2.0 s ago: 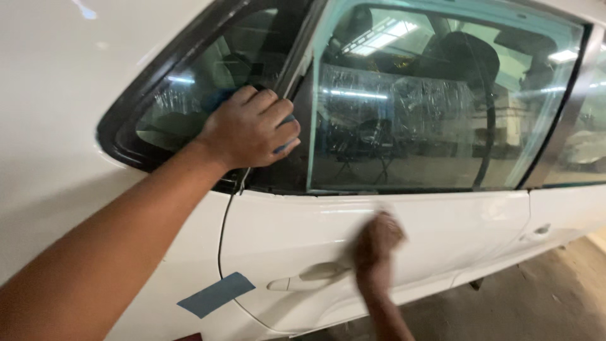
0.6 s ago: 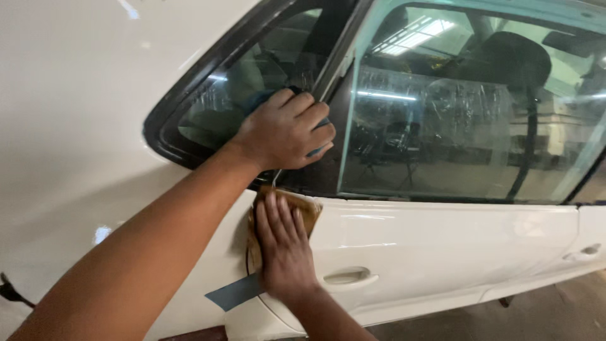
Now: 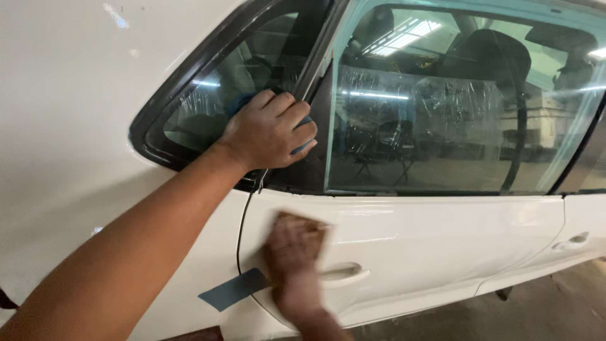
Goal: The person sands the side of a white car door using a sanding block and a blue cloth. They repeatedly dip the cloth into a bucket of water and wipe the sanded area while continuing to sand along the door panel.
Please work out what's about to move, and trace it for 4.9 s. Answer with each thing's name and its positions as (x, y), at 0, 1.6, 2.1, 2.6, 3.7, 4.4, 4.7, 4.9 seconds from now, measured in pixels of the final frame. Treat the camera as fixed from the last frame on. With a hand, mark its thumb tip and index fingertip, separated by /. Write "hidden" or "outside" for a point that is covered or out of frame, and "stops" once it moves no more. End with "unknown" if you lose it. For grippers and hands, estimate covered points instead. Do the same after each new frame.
brown sandpaper sanding block: (297, 242) (347, 236) (358, 242) (368, 236) (269, 225) (434, 230) (303, 248) (388, 235)
blue cloth: (271, 117) (259, 133) (257, 132) (258, 133) (245, 154) (276, 106) stops
left hand: (312, 142)/(306, 128) (298, 153)/(294, 139) (298, 154)/(294, 140) (302, 158)/(304, 137) (293, 182)/(278, 179) (313, 141)/(320, 128) (312, 144)/(321, 129) (308, 146)/(321, 129)
right hand: (291, 272)/(282, 231) (336, 243)/(344, 219) (345, 258)/(350, 226) (343, 253)/(351, 221) (246, 255)/(240, 218) (404, 229)/(414, 209) (310, 271)/(308, 236) (365, 244)/(371, 216)

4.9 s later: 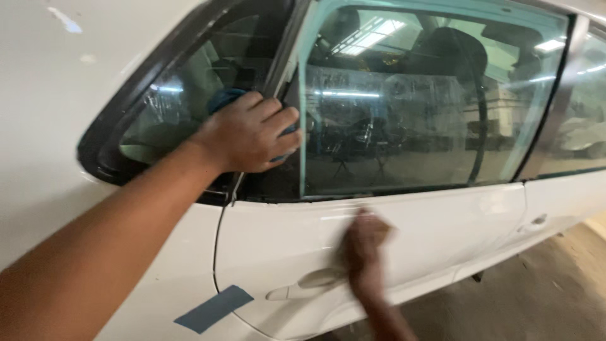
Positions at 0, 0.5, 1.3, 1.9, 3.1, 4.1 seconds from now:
brown sandpaper sanding block: (368, 234) (352, 242) (306, 234) (253, 230) (268, 244) (242, 243)
right hand: (347, 245)/(351, 217) (354, 243)/(346, 228) (299, 255)/(294, 217) (235, 265)/(234, 225) (238, 271)/(240, 235) (224, 277)/(222, 241)

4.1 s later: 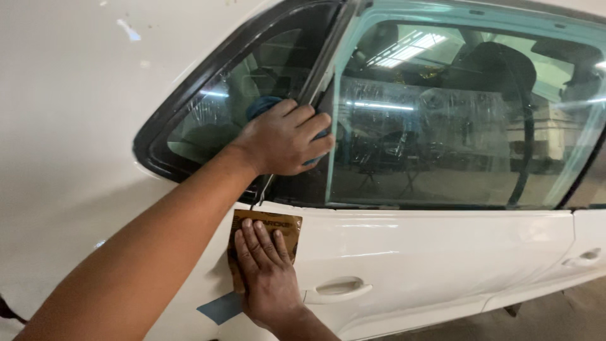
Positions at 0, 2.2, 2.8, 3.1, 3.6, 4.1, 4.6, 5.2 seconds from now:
brown sandpaper sanding block: (265, 243) (404, 242) (421, 234) (340, 247) (343, 250) (347, 254) (339, 256) (370, 250)
right hand: (245, 275)/(246, 240) (381, 251)/(382, 231) (393, 247)/(400, 228) (331, 276)/(324, 249) (336, 276)/(326, 251) (339, 280)/(329, 259) (331, 279)/(322, 259) (352, 270)/(340, 247)

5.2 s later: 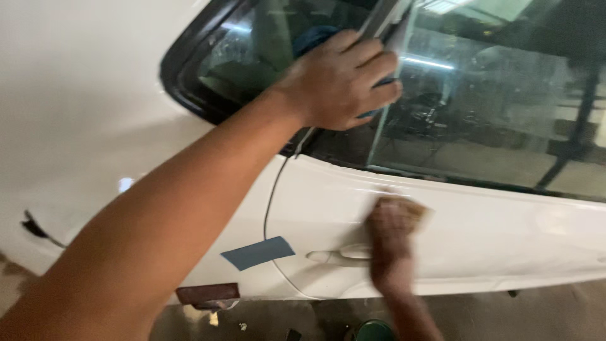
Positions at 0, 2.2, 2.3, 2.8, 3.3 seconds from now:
brown sandpaper sanding block: (400, 218) (328, 216) (296, 228) hidden hidden
blue cloth: (336, 62) (330, 64) (337, 77) (389, 308) outside
left hand: (370, 106)/(390, 87) (368, 101)/(379, 83) (370, 107)/(378, 87) (402, 284)/(402, 229) (405, 263)/(438, 215)
right hand: (376, 234)/(368, 210) (308, 238)/(319, 202) (287, 259)/(284, 224) (423, 311)/(401, 284) (462, 334)/(449, 340)

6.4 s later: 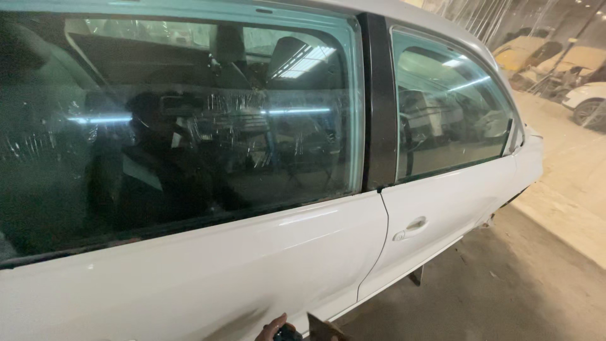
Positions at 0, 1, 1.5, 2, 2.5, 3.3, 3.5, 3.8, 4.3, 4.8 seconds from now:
brown sandpaper sanding block: (323, 330) (305, 239) (284, 245) (283, 244) (365, 212) (307, 233) (376, 212) (344, 225) (357, 230) (336, 233)
blue cloth: (288, 333) (212, 225) (211, 234) (206, 235) (194, 245) (192, 244) (194, 243) (196, 242) (196, 243) (199, 239)
left hand: (303, 297)/(303, 298) (225, 230)/(226, 217) (215, 242)/(224, 227) (208, 242)/(221, 226) (202, 256)/(218, 236) (199, 254)/(211, 236) (200, 252)/(213, 235) (203, 252)/(214, 235) (202, 251)/(213, 235) (218, 259)/(211, 233)
right hand: (362, 334)/(366, 315) (286, 239)/(289, 217) (271, 262)/(270, 233) (268, 261)/(264, 235) (348, 216)/(354, 197) (298, 250)/(300, 223) (361, 216)/(367, 199) (320, 234)/(328, 212) (337, 233)/(339, 216) (314, 238)/(325, 217)

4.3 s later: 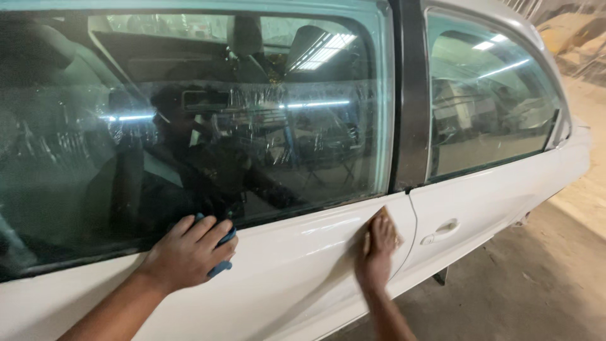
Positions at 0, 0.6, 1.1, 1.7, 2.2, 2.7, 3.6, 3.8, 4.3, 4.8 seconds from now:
brown sandpaper sanding block: (383, 232) (361, 236) (277, 260) (365, 232) (364, 227) (401, 217) (232, 267) (100, 306) (121, 304) outside
blue cloth: (217, 246) (220, 244) (219, 230) (192, 243) (193, 246) (193, 247) (31, 280) (16, 276) outside outside
left hand: (223, 255)/(233, 239) (239, 264)/(232, 238) (232, 245)/(236, 232) (206, 255)/(212, 236) (206, 258)/(212, 239) (206, 259)/(213, 239) (54, 280)/(42, 258) (41, 269)/(27, 247) outside outside
right hand: (362, 234)/(364, 217) (338, 240)/(349, 219) (262, 293)/(249, 257) (341, 231)/(352, 213) (351, 230)/(353, 208) (386, 209)/(400, 194) (218, 300)/(205, 264) outside/(62, 310) outside/(82, 309) outside

